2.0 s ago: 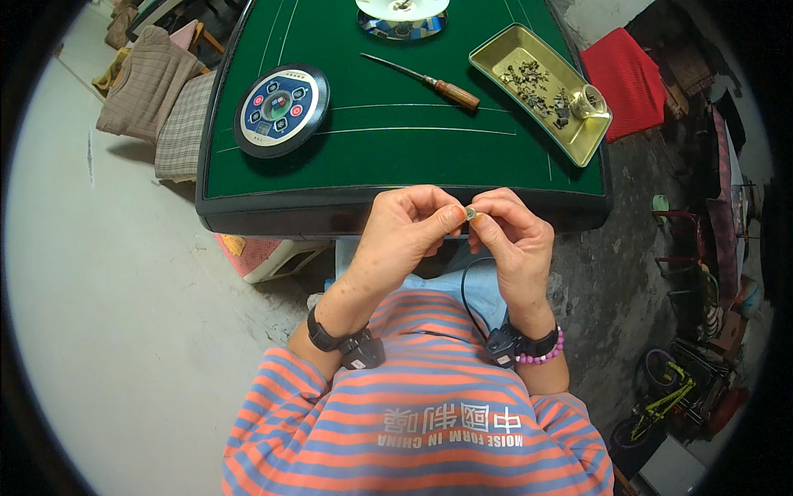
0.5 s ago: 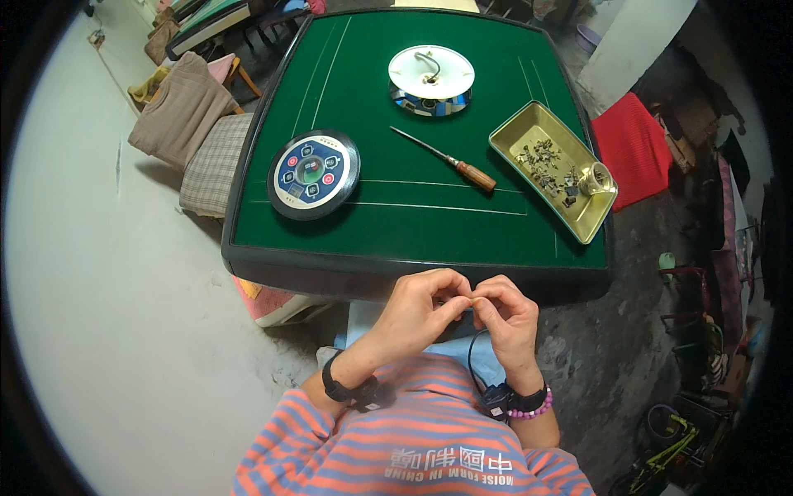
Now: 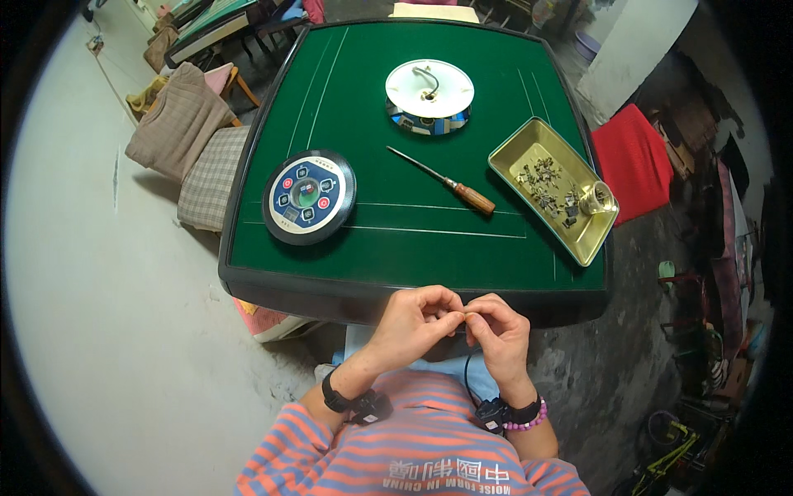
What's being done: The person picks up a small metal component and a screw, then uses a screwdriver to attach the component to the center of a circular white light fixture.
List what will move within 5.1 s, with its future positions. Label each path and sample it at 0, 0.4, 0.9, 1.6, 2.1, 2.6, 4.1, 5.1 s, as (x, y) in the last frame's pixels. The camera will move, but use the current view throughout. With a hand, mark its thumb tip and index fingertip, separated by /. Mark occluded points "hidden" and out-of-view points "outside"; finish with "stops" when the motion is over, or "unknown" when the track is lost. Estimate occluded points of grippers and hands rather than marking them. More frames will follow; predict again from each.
small metal washer: (465, 314) (455, 286) (494, 257) (520, 242) hidden hidden (522, 221) (515, 210)
small silver screw: hidden hidden hidden hidden hidden hidden (553, 199) (534, 207)
small brass screw: (467, 314) hidden hidden (572, 247) (566, 229) (557, 194) hidden hidden
left hand: (458, 315)/(459, 312) (452, 286)/(453, 286) (492, 258)/(491, 256) (519, 239)/(517, 239) (513, 245)/(515, 244) (511, 245)/(517, 244) (513, 217)/(516, 219) (508, 202)/(514, 211)
right hand: (468, 315)/(463, 312) (459, 297)/(457, 287) (495, 263)/(495, 258) (573, 250)/(579, 239) (570, 232)/(572, 224) (565, 200)/(564, 192) (557, 197)/(554, 197) (537, 209)/(531, 200)

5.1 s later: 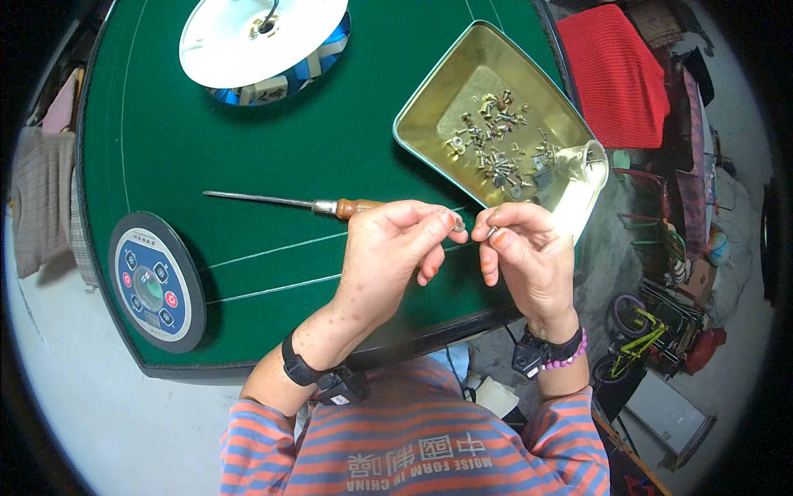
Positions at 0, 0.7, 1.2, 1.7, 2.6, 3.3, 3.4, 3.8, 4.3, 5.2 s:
wooden-handled screwdriver: (310, 206) (310, 206) (310, 206) (310, 206) (310, 206) (373, 189) (401, 162) (422, 74) (372, 20) (339, 2)
small metal washer: (457, 224) (462, 219) (464, 218) (461, 218) (407, 169) (307, 156) (289, 133) (255, 61) (266, 30) (281, 34)
small silver screw: (492, 231) (466, 222) (465, 219) (462, 217) (408, 170) (308, 157) (289, 133) (255, 61) (266, 30) (281, 35)
left hand: (444, 211)/(455, 225) (447, 216)/(456, 210) (448, 218)/(454, 206) (449, 219)/(458, 211) (397, 169)/(396, 159) (293, 169)/(295, 158) (279, 145)/(278, 133) (240, 64)/(249, 64) (257, 34)/(263, 33) (274, 38)/(276, 36)
right hand: (498, 233)/(487, 214) (468, 232)/(475, 222) (466, 221)/(471, 215) (469, 218)/(461, 216) (417, 210)/(417, 191) (431, 252)/(435, 225) (463, 236)/(465, 199) (512, 155)/(497, 114) (473, 71)/(448, 40) (442, 37)/(422, 11)

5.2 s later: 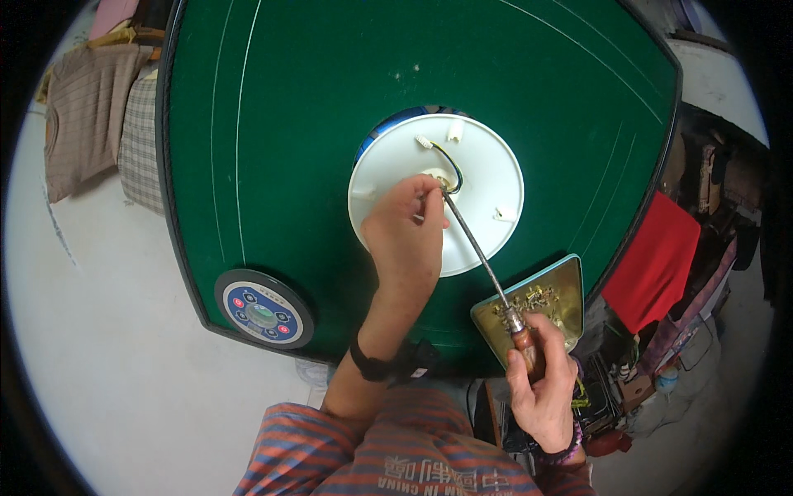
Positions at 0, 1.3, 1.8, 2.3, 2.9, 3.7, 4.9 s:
wooden-handled screwdriver: (498, 288) (497, 280) (503, 280) (503, 280) (502, 277) (501, 276) (515, 269)
left hand: (435, 189)/(437, 182) (434, 196)/(434, 190) (435, 192)/(432, 186) (434, 191)/(432, 188) (430, 189)/(430, 185) (430, 189)/(433, 183) (465, 214)/(470, 220)
right hand: (516, 354)/(530, 317) (535, 358)/(542, 318) (535, 351)/(543, 313) (537, 354)/(541, 315) (538, 351)/(542, 311) (533, 352)/(539, 314) (541, 337)/(544, 288)

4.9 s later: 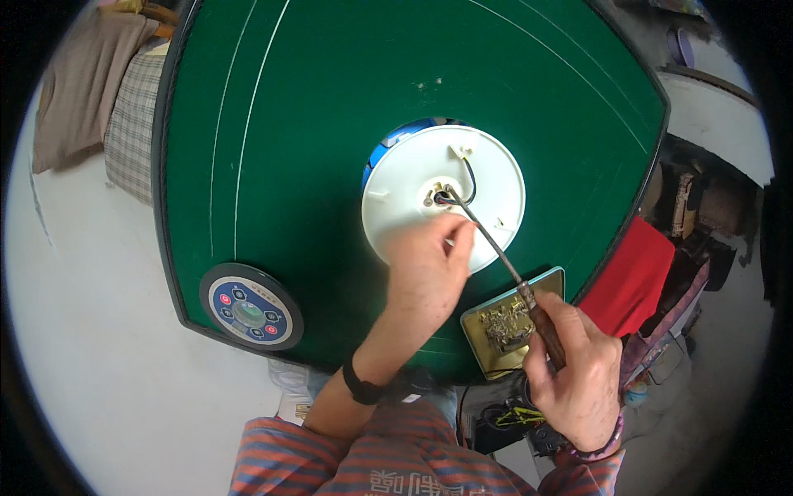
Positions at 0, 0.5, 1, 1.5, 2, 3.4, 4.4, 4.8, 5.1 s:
wooden-handled screwdriver: (514, 275) (515, 246) (516, 247) (519, 228) (516, 234) (532, 246) (527, 239) (521, 250) (522, 237)
small silver screw: (449, 188) (427, 198) (423, 204) (428, 202) (419, 202) (437, 194) (433, 189) stops
left hand: (470, 222)/(471, 229) (488, 201)/(509, 213) (485, 199)/(504, 207) (485, 193)/(505, 199) (485, 195)/(501, 201) (493, 192)/(511, 204) (496, 195)/(516, 204) (483, 195)/(503, 203) (487, 193)/(507, 200)
right hand: (540, 336)/(546, 291) (559, 315)/(562, 295) (552, 303)/(570, 292) (559, 275)/(580, 288) (547, 296)/(557, 279) (547, 282)/(572, 286) (555, 307)/(557, 260) (537, 285)/(529, 299) (538, 288)/(547, 269)

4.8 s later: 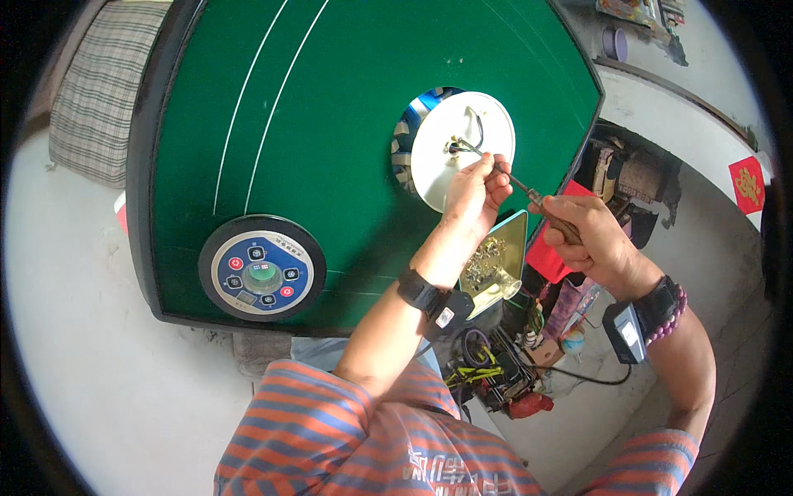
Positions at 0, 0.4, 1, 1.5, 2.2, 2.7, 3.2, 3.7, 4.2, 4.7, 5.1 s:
left hand: (484, 150)/(500, 157) (486, 149)/(503, 154) (488, 151)/(502, 156) (488, 149)/(500, 156) (490, 148)/(502, 152) (489, 146)/(500, 150) (486, 151)/(499, 159) (429, 160)/(413, 145) (430, 162)/(432, 151) (432, 157)/(433, 147) (436, 154)/(435, 144)
right hand: (550, 204)/(538, 218) (549, 206)/(549, 196) (551, 204)/(548, 194) (551, 215)/(545, 187) (553, 207)/(555, 188) (549, 208)/(550, 190) (550, 191)/(549, 186) (555, 197)/(554, 190) (553, 206)/(552, 190) (547, 199)/(544, 215) (553, 206)/(558, 189)

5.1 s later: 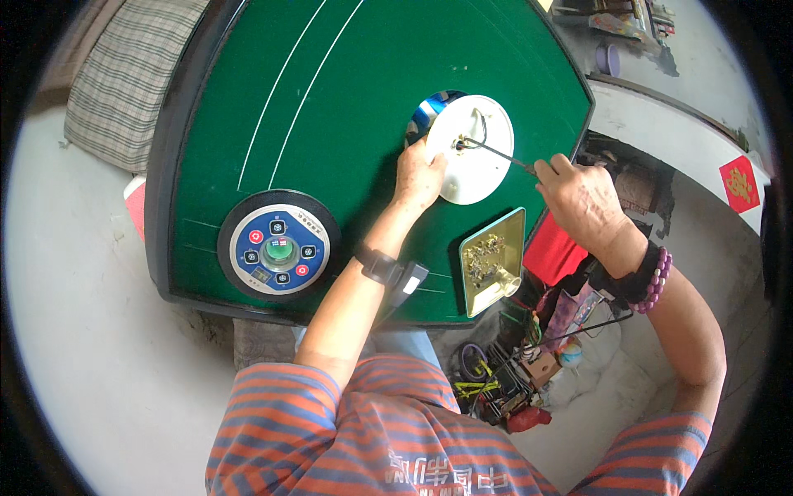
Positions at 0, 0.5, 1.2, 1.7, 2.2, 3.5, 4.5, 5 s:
wooden-handled screwdriver: (522, 165) (522, 168) (523, 165) (521, 164) (522, 164) (527, 225) (493, 233) (489, 233)
round white fixture with wires: (470, 149) (470, 152) (472, 150) (470, 150) (469, 151) (457, 150) (447, 146) (447, 146)
left hand: (442, 150)/(441, 142) (444, 160)/(445, 147) (444, 155)/(444, 144) (443, 155)/(443, 146) (442, 157)/(444, 146) (431, 155)/(430, 145) (424, 150)/(418, 137) (427, 149)/(421, 137)
right hand: (547, 189)/(550, 174) (546, 183)/(550, 182) (550, 191)/(543, 170) (545, 169)/(545, 189) (547, 184)/(550, 176) (535, 265)/(530, 253) (504, 273)/(504, 255) (501, 273)/(503, 252)

